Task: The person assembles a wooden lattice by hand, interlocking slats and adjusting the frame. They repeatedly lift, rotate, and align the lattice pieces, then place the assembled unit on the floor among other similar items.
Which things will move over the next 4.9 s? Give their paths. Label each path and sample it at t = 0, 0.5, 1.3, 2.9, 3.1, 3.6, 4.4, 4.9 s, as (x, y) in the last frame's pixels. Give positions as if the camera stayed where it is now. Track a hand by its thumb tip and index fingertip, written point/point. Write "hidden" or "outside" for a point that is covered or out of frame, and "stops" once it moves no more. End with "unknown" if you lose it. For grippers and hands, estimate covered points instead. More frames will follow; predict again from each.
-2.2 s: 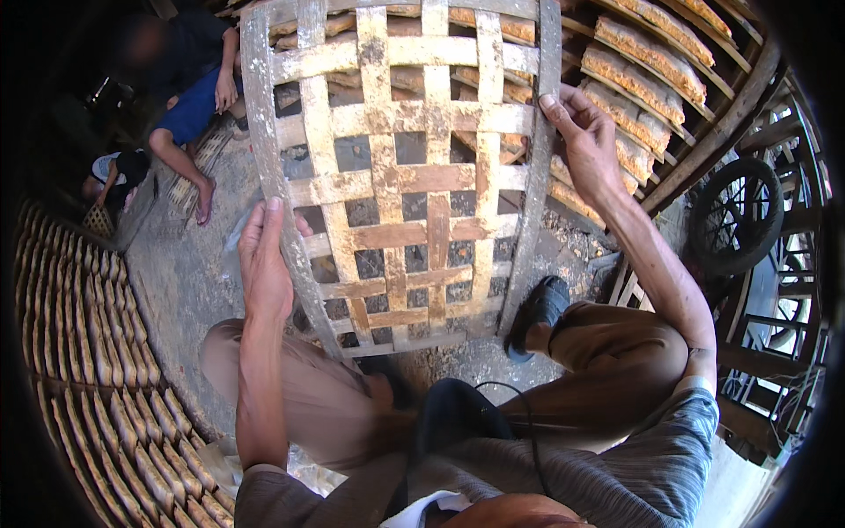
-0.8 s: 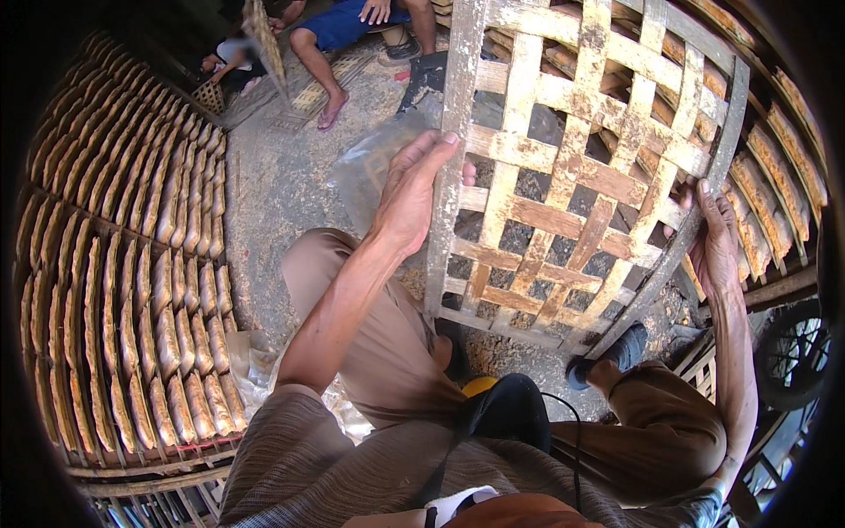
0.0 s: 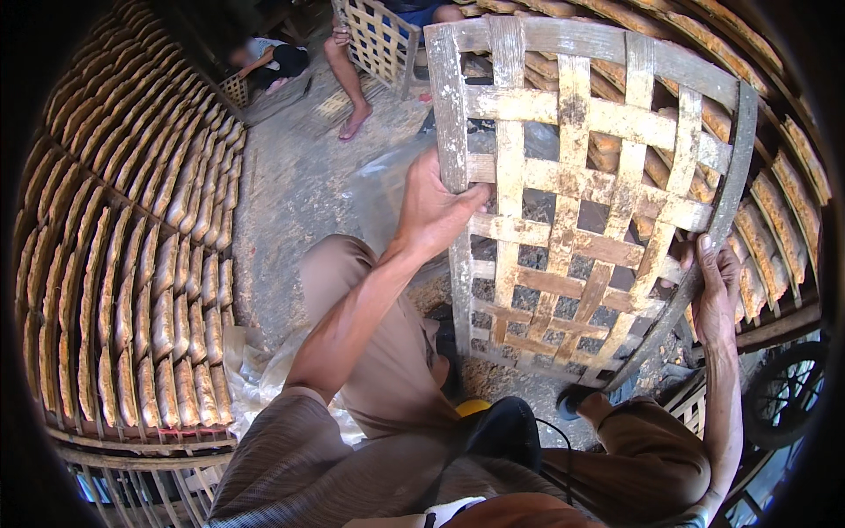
woven bamboo lattice tray: (584, 211) (577, 227) (571, 235) (571, 248) stops
left hand: (489, 185)/(488, 159) (437, 137)/(440, 114) (433, 148)/(432, 134) (440, 146)/(427, 121) (446, 154)/(434, 131) (427, 164)/(453, 136) (426, 145)/(448, 128) (430, 131)/(454, 156)

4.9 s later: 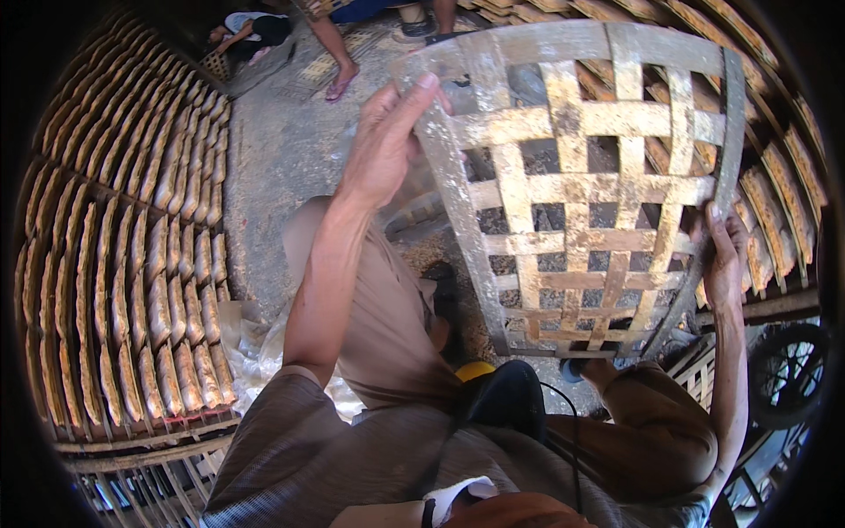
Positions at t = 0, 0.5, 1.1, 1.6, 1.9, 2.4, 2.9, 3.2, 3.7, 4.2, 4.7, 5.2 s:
woven bamboo lattice tray: (584, 203) (613, 185) (536, 159) (512, 216) (495, 197) (557, 184) (604, 174) (617, 199) (627, 241) (592, 230) (578, 222) (594, 213)
left hand: (425, 77)/(451, 104) (482, 137)/(460, 93) (450, 269)/(524, 239) (417, 216)/(419, 197) (433, 118)/(430, 90) (341, 28)/(312, 26) (481, 135)/(505, 157) (513, 138)/(533, 168) (557, 150)/(567, 179) (491, 137)/(526, 164) (508, 143)/(533, 165) (520, 149)/(545, 162)
right hand: (711, 208)/(700, 205) (710, 173)/(697, 161) (672, 130)/(651, 128) (611, 188)/(589, 199) (625, 199)/(619, 178) (683, 176)/(654, 191) (739, 179)/(756, 154) (762, 178)/(773, 151) (767, 205)/(766, 190) (717, 205)/(712, 214) (529, 221)/(528, 209) (573, 177)/(572, 170)

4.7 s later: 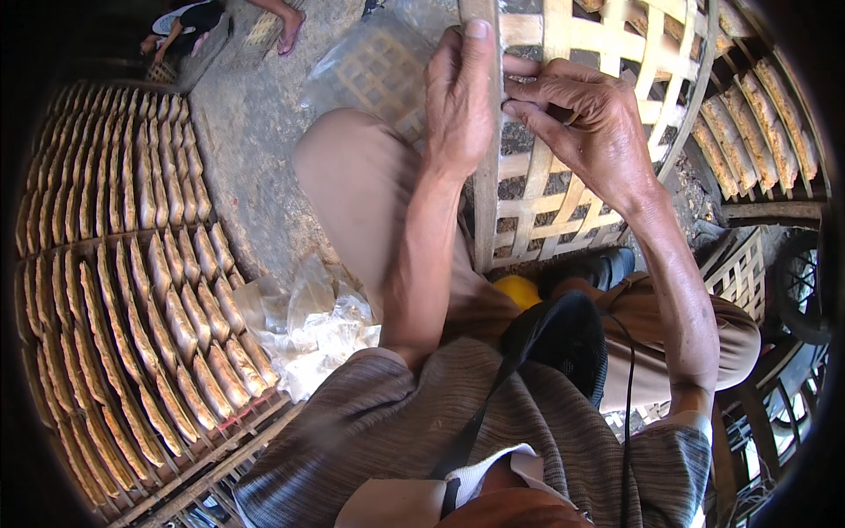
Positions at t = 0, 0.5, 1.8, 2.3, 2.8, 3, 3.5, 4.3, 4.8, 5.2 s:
woven bamboo lattice tray: (588, 106) (604, 94) (614, 100) (612, 93) (604, 94) (593, 87) (623, 107) (596, 90) (552, 91) (590, 103)
left hand: (471, 23)/(513, 46) (489, 28)/(527, 40) (510, 40)/(529, 42) (532, 58)/(531, 63) (531, 62)/(536, 69) (515, 50)/(512, 60) (531, 60)/(540, 59) (493, 35)/(507, 40) (382, 35)/(425, 44) (431, 27)/(466, 45)
right hand: (525, 113)/(520, 99) (568, 50)/(564, 42) (570, 27)/(561, 10) (591, 23)/(565, 20) (598, 30)/(583, 40) (597, 34)/(583, 58) outside unknown

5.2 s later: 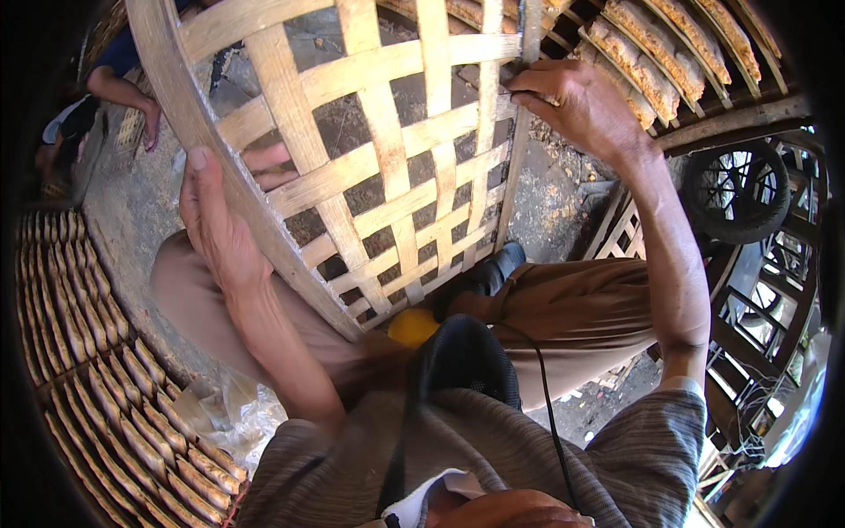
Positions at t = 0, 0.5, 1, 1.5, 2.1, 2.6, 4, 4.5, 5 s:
woven bamboo lattice tray: (383, 143) (403, 154) (400, 153) (397, 138) (418, 112) (420, 121) (360, 129) (365, 141) (365, 132)
left hand: (191, 153)/(245, 137) (211, 136)/(267, 129) (213, 133)/(270, 129) (219, 142)/(264, 133) (245, 127)/(293, 123) (245, 125)/(292, 121) (188, 156)/(230, 149) (211, 147)/(255, 138) (187, 153)/(237, 129)
right hand: (522, 98)/(514, 83) (538, 96)/(538, 88) (542, 109)/(532, 94) (556, 78)/(555, 86) (557, 61)/(557, 54) (569, 62)/(568, 53) (530, 90)/(518, 73) (532, 84)/(537, 81) (378, 247)/(364, 232)

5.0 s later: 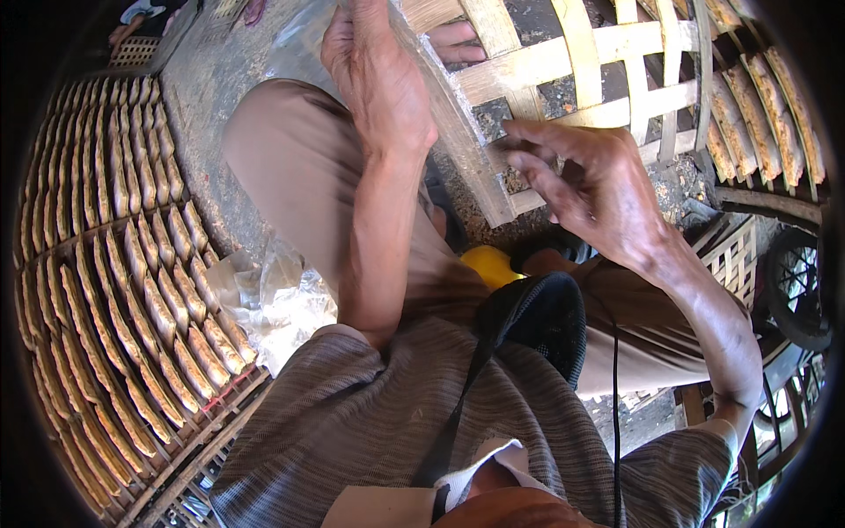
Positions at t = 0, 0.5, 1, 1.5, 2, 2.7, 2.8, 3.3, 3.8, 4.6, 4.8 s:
woven bamboo lattice tray: (568, 40) (555, 45) (532, 58) (504, 51) (503, 55) (441, 15) (442, 10) outside outside outside outside
left hand: outside outside outside (294, 14)/outside (308, 13)/outside (271, 35)/(311, 16) (269, 36)/(309, 17) (269, 33)/(314, 9) (258, 40)/(304, 15) (285, 36)/(326, 8) (279, 33)/(327, 6)
right hand: (528, 161)/(517, 141) (505, 158)/(494, 164) (591, 106)/(583, 108) (559, 175)/(550, 138) (567, 172)/(556, 153) (614, 160)/(600, 112) (598, 165)/(588, 134) (680, 66)/(661, 71) (676, 107)/(662, 96) (648, 157)/(650, 140) (624, 160)/(638, 100)

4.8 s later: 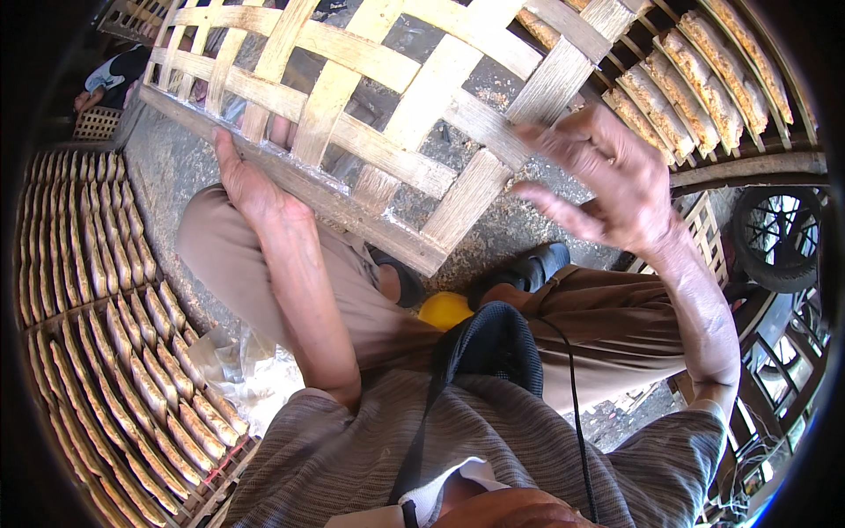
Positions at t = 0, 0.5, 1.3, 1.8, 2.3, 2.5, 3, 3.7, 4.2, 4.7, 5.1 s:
woven bamboo lattice tray: (350, 63) (355, 54) (339, 27) (337, 16) (379, 1) outside outside (492, 6) (535, 78) (510, 83) (468, 71)
left hand: (214, 132)/(253, 97) (207, 135)/(245, 105) (201, 135)/(245, 109) (204, 132)/(252, 114) (228, 122)/(279, 106) (227, 123)/(281, 106) (230, 123)/(284, 111) (300, 105)/(342, 110) (398, 97)/(400, 100) (352, 81)/(384, 98) (301, 86)/(337, 98)
right hand: (526, 190)/(521, 131) (566, 108)/(599, 144) (617, 73)/(618, 50) (616, 78)/(617, 50) (646, 63)/(630, 81) (647, 68)/(631, 82) (667, 49)/(643, 55) (711, 49)/(686, 49) (692, 50)/(669, 42) (693, 47)/(656, 46) (642, 59)/(616, 59)

